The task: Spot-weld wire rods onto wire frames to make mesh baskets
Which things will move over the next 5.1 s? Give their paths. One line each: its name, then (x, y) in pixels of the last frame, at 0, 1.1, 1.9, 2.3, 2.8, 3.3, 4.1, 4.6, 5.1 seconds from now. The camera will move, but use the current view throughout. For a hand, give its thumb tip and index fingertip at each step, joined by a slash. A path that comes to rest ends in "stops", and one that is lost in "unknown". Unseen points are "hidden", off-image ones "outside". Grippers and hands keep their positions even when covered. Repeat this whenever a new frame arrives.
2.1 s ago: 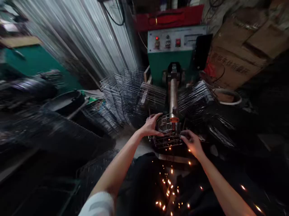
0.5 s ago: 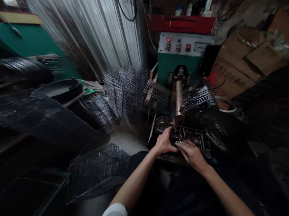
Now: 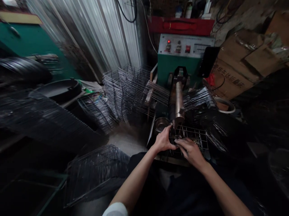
wire mesh basket: (187, 141) (182, 133) (179, 133) (177, 133) (176, 157) (188, 149) (187, 142) (185, 138) (185, 137)
bunch of thin wire rods: (180, 140) (181, 131) (205, 147) (213, 153) (180, 164) (181, 153) (179, 142) (178, 136) (179, 136)
left hand: (177, 148)/(173, 126) (175, 135)/(170, 117) (167, 149)/(158, 131) (165, 147)/(160, 131) (162, 165)/(159, 138) (176, 157)/(172, 133) (177, 148)/(171, 127) (175, 141)/(171, 123) (175, 141)/(173, 123)
right hand: (180, 145)/(173, 142) (179, 130)/(179, 131) (203, 146)/(204, 144) (211, 156)/(213, 156) (180, 169)/(175, 164) (182, 157)/(174, 151) (180, 146)/(173, 142) (178, 138)/(174, 136) (178, 137)/(177, 135)

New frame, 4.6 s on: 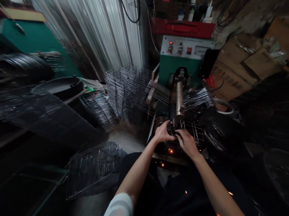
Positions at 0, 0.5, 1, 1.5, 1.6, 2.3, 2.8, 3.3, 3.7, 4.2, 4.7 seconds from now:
wire mesh basket: (184, 135) (184, 135) (182, 129) (177, 129) (173, 130) (177, 131) (181, 148) (189, 145) (188, 140) (186, 138) (181, 132)
bunch of thin wire rods: (178, 133) (179, 133) (182, 128) (183, 128) (188, 131) (194, 143) (179, 155) (181, 146) (179, 139) (179, 136) (180, 131)
left hand: (174, 138)/(171, 121) (175, 138)/(173, 121) (174, 131)/(170, 115) (171, 135)/(166, 114) (167, 140)/(158, 118) (166, 144)/(160, 129) (167, 158)/(165, 133) (178, 151)/(173, 129) (176, 145)/(173, 124) (176, 142)/(172, 123) (174, 135)/(170, 118)
right hand: (178, 135)/(174, 133) (177, 134)/(177, 132) (180, 128)/(180, 130) (181, 129)/(181, 128) (186, 132)/(187, 129) (199, 144)/(195, 141) (178, 157)/(174, 156) (183, 151)/(176, 145) (180, 144)/(174, 141) (179, 139)/(175, 135) (179, 131)/(179, 129)

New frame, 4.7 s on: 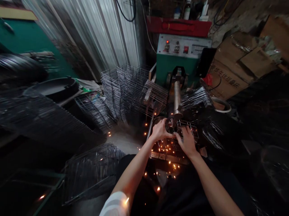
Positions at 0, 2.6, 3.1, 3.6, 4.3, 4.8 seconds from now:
wire mesh basket: (180, 133) (181, 141) (179, 144) (177, 145) (174, 147) (173, 144)
bunch of thin wire rods: hidden hidden hidden (255, 193) (183, 153) (179, 146)
left hand: (173, 136)/(168, 119) (168, 149)/(165, 129) (167, 154)/(163, 132) (165, 156)/(160, 135) (161, 158)/(156, 136) (162, 157)/(156, 135)

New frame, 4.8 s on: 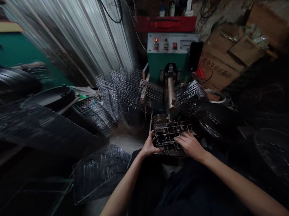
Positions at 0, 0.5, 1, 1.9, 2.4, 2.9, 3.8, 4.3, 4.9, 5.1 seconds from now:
wire mesh basket: (172, 136) (170, 131) (168, 127) (168, 123) (166, 125) (171, 139) (174, 133) (171, 128) (169, 122) (167, 121)
bunch of thin wire rods: (177, 137) (175, 132) (176, 127) (181, 122) (191, 133) (193, 148) (176, 133) (175, 128) (174, 121) (187, 126)
left hand: (163, 149)/(155, 130) (162, 143)/(155, 125) (161, 138)/(155, 123) (160, 136)/(154, 118) (155, 137)/(149, 123) (158, 149)/(159, 128) (167, 140)/(164, 120) (167, 132)/(163, 115) (166, 123)/(162, 106) (161, 130)/(152, 108)
right hand: (181, 141)/(174, 138) (178, 136)/(172, 133) (174, 128)/(175, 129) (179, 123)/(180, 122) (191, 136)/(193, 137) (188, 150)/(183, 148) (178, 139)/(171, 135) (175, 131)/(173, 131) (174, 121)/(174, 122) (188, 127)/(188, 122)

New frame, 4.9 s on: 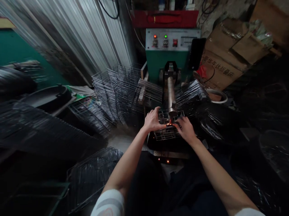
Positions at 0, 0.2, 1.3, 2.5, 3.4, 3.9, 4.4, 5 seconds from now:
wire mesh basket: (169, 125) (168, 124) (172, 146) (171, 132) (169, 125) (168, 127) (170, 153) (172, 140)
bunch of thin wire rods: (175, 124) (188, 130) (178, 150) (175, 133) (183, 129) (193, 137) (173, 151) (176, 140)
left hand: (166, 125)/(161, 107) (160, 134)/(151, 110) (169, 153)/(169, 130) (171, 137)/(167, 118) (162, 131)/(154, 107) (157, 142)/(150, 125) (167, 155)/(165, 127) (170, 147)/(166, 119)
right hand: (175, 123)/(175, 124) (190, 131)/(190, 125) (177, 151)/(175, 152) (177, 135)/(173, 135) (182, 130)/(184, 123) (191, 135)/(196, 134) (172, 153)/(172, 155) (181, 146)/(171, 141)

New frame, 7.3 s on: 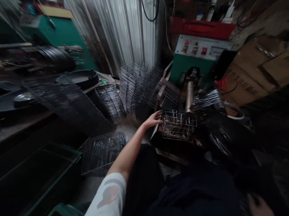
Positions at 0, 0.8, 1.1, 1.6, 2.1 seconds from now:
wire mesh basket: (178, 124) (186, 125) stops
flat wire grid panel: hidden (160, 119) (163, 123) (175, 123) (168, 152)
left hand: (163, 122)/(161, 110) (164, 110)/(164, 108) (164, 131)/(163, 130) (179, 124)/(177, 127) (161, 152)/(161, 145)

